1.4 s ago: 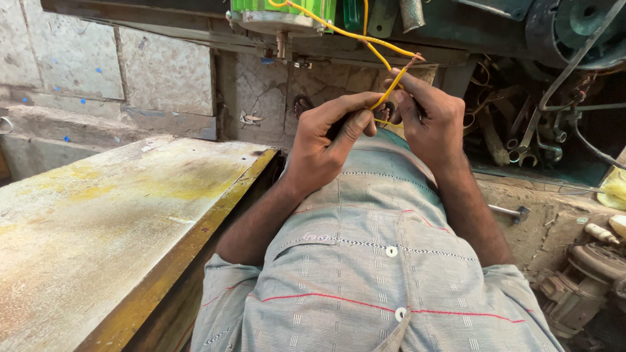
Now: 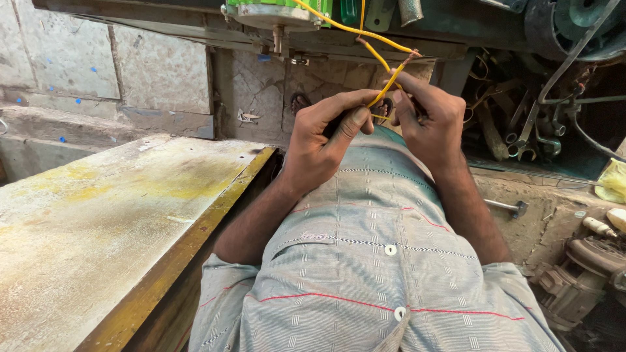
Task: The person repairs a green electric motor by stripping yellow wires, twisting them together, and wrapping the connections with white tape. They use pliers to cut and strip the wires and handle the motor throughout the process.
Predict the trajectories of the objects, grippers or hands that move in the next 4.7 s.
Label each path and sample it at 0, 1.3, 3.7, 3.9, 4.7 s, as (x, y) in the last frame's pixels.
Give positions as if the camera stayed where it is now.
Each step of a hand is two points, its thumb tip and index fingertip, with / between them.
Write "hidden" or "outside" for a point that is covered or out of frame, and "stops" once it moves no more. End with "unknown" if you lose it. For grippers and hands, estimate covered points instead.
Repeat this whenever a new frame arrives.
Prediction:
long yellow power cable with stripped ends: (385, 90) (404, 115) (273, 12) (267, 38) (104, 238)
left hand: (366, 115)/(376, 92) (386, 127)/(372, 119) unknown
right hand: (398, 92)/(394, 72) (418, 114)/(422, 109) (290, 3)/outside (280, 25)/(284, 21) (225, 105)/(195, 50)

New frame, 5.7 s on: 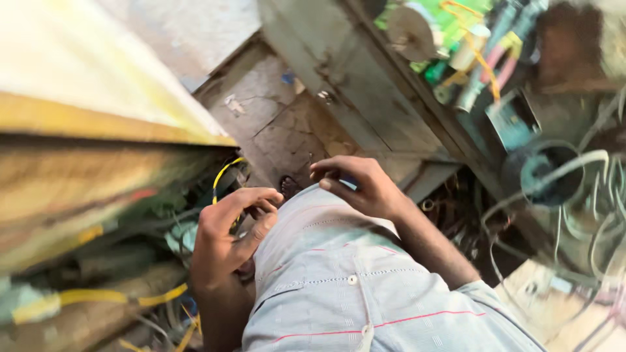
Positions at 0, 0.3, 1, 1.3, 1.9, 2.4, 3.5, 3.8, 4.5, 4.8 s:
longer yellow motor lead wire: (481, 63) (481, 63) (481, 63) (451, 41) (472, 48) (466, 43) (460, 58) (462, 59) (468, 52) (466, 47)
shorter curved yellow motor lead wire: hidden (440, 44) (440, 44) (448, 44) (457, 44) (436, 52) (440, 50) (441, 50) (443, 52) (435, 54)
left hand: (276, 214)/(273, 192) (303, 155)/(303, 142) (398, 46)/(418, 24) (407, 48)/(426, 32) (411, 48)/(429, 30) (413, 29)/(422, 14) (394, 42)/(406, 31) (395, 38)/(397, 32) (415, 30)/(416, 25) (412, 23)/(414, 17)
right hand: (325, 183)/(318, 166) (379, 171)/(374, 155) (498, 98)/(502, 96) (449, 47)/(481, 39) (403, 92)/(415, 87) (442, 58)/(454, 55) (452, 48)/(453, 52) (453, 48)/(453, 54) (452, 59)/(452, 63) (435, 72)/(449, 66)

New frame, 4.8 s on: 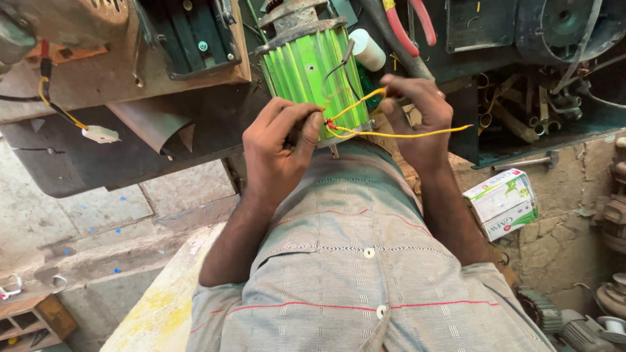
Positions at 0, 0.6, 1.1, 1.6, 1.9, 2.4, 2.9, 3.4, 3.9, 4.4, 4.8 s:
longer yellow motor lead wire: (405, 136) (400, 129) (407, 124) (395, 153) (400, 160) (410, 142) (417, 143) (414, 144) (409, 145) (416, 134) (405, 161)
shorter curved yellow motor lead wire: (366, 97) (377, 83) (381, 81) (376, 84) (368, 90) stops
left hand: (318, 116)/(314, 107) (335, 133)/(338, 116) (330, 130)/(337, 111) (320, 136)/(339, 115) (324, 139)/(340, 117) (337, 136)/(345, 119) (336, 142)/(348, 120) (334, 138)/(345, 123) (337, 135)/(344, 124) (335, 136)/(343, 120) (333, 145)/(346, 123)
right hand: (380, 101)/(389, 83) (345, 139)/(347, 121) (347, 135)/(345, 122) (350, 144)/(348, 127) (371, 113)/(372, 103) (363, 150)/(362, 127) (363, 141)/(355, 133) (356, 147)/(362, 127) (357, 142)/(357, 132) (353, 142)/(356, 134) (358, 128)/(358, 119)

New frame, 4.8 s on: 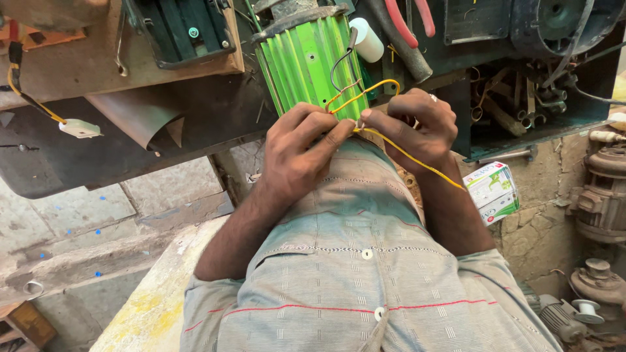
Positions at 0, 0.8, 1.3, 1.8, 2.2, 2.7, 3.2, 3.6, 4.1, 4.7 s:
longer yellow motor lead wire: (413, 158) (426, 126) (429, 120) (429, 124) (431, 119) (423, 140) (427, 126) (428, 110) (427, 128) (426, 132)
left hand: (336, 142)/(352, 120) (352, 131)/(349, 117) (345, 133)/(349, 116) (347, 131)/(348, 117) (342, 133)/(351, 119) (342, 131)/(347, 115) (348, 131)/(346, 117) stops
right hand: (362, 124)/(363, 115) (377, 125)/(370, 122) (379, 124)/(368, 121) (374, 150)/(371, 105) (368, 117)/(368, 134) (358, 132)/(362, 118) (368, 118)/(372, 102) (375, 119)/(368, 118) (369, 148)/(370, 130) (361, 126)/(366, 115)

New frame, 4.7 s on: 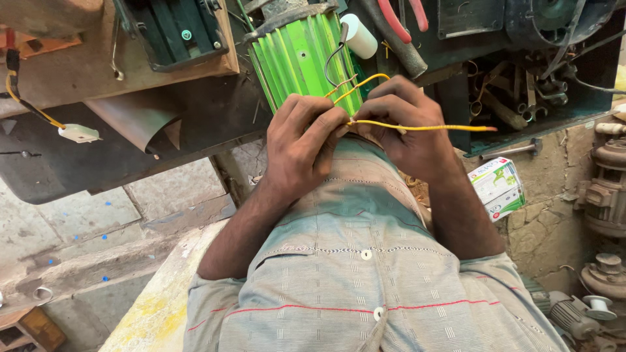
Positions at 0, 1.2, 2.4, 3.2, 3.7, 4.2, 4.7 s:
pliers with red and yellow handles: (401, 10) hidden (382, 14) (462, 102) (438, 93) (426, 91) (428, 85)
longer yellow motor lead wire: (423, 128) (414, 124) (376, 145) stops
shorter curved yellow motor lead wire: (366, 81) (362, 85) (360, 93) (361, 116) (350, 121) (371, 128) (370, 125)
left hand: (345, 128)/(343, 113) (334, 141)/(326, 129) (321, 112)/(322, 100) (336, 123)/(332, 115) (341, 124)/(337, 114) (343, 119)/(337, 112) (340, 119)/(338, 110)
right hand: (357, 124)/(362, 113) (372, 128)/(381, 114) (374, 41)/(398, 3) (502, 116)/(490, 115) (474, 108)/(456, 95) (463, 101)/(456, 51) (470, 82)/(444, 39)

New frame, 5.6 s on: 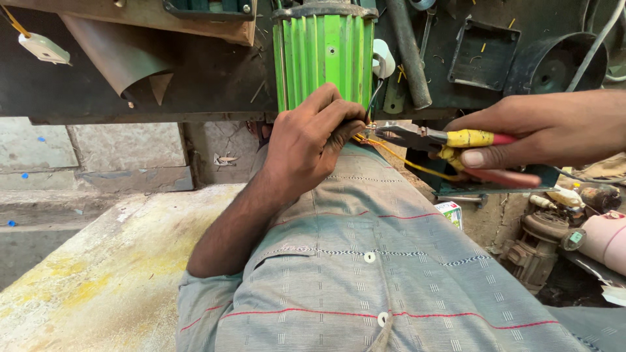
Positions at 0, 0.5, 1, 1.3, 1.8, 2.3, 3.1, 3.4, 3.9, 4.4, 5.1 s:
pliers with red and yellow handles: (452, 147) (463, 112) (456, 147) (451, 135) (474, 144) (451, 150) (459, 164) (448, 159) (445, 138) (481, 120) (450, 133)
shorter curved yellow motor lead wire: (374, 127) (384, 125) (380, 124) (370, 123) (389, 124) (380, 123) (388, 123) (380, 123) (380, 136) (392, 123) (373, 120)
left hand: (362, 126)/(360, 114) (361, 122)/(356, 112) (359, 124)/(356, 112) (358, 120)/(354, 110) (358, 121)/(355, 109) (358, 121)/(356, 109) (360, 121)/(357, 108) (360, 120)/(358, 110) (361, 120)/(359, 109) (364, 121)/(361, 108) (357, 120)/(366, 102)
right hand: (466, 159)/(470, 163) (492, 127)/(482, 83) (470, 164)/(458, 166) (458, 157)/(464, 145) (484, 166)/(467, 148) (462, 161)/(440, 154) (477, 178)/(451, 164) (466, 169)/(437, 151) (459, 155)/(455, 129) (474, 141)/(460, 109) (455, 156)/(451, 133)

